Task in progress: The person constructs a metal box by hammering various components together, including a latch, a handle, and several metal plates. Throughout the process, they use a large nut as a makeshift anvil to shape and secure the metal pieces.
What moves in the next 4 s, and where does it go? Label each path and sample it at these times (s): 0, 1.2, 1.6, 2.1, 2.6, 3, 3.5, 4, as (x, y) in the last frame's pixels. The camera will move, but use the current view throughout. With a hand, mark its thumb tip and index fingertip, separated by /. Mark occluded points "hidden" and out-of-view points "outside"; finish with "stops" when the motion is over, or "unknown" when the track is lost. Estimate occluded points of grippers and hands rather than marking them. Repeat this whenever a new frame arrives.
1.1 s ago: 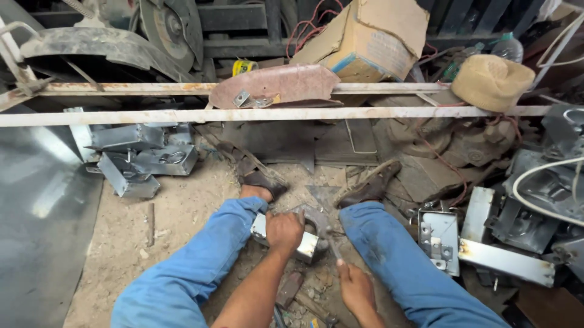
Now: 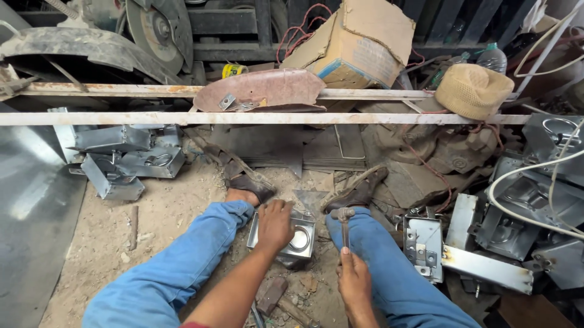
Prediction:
shiny metal box: (287, 235) (270, 243) (267, 244) (267, 244) (266, 243) (266, 244) (267, 243) (274, 245)
small hammer: (345, 236) (359, 245) (315, 277) (318, 269) (320, 259) (316, 256) (317, 253) (344, 241)
left hand: (292, 222)/(291, 204) (279, 251)/(283, 231) (272, 244)/(279, 227) (273, 244)/(279, 228) (273, 245)/(279, 227) (272, 245)/(278, 228) (273, 249)/(279, 229) (269, 223)/(252, 228)
right hand: (344, 250)/(336, 264) (361, 260)/(346, 271) (316, 275)/(319, 287) (324, 275)/(327, 284) (323, 271)/(326, 277) (319, 264)/(325, 271) (316, 261)/(320, 271) (341, 252)/(342, 268)

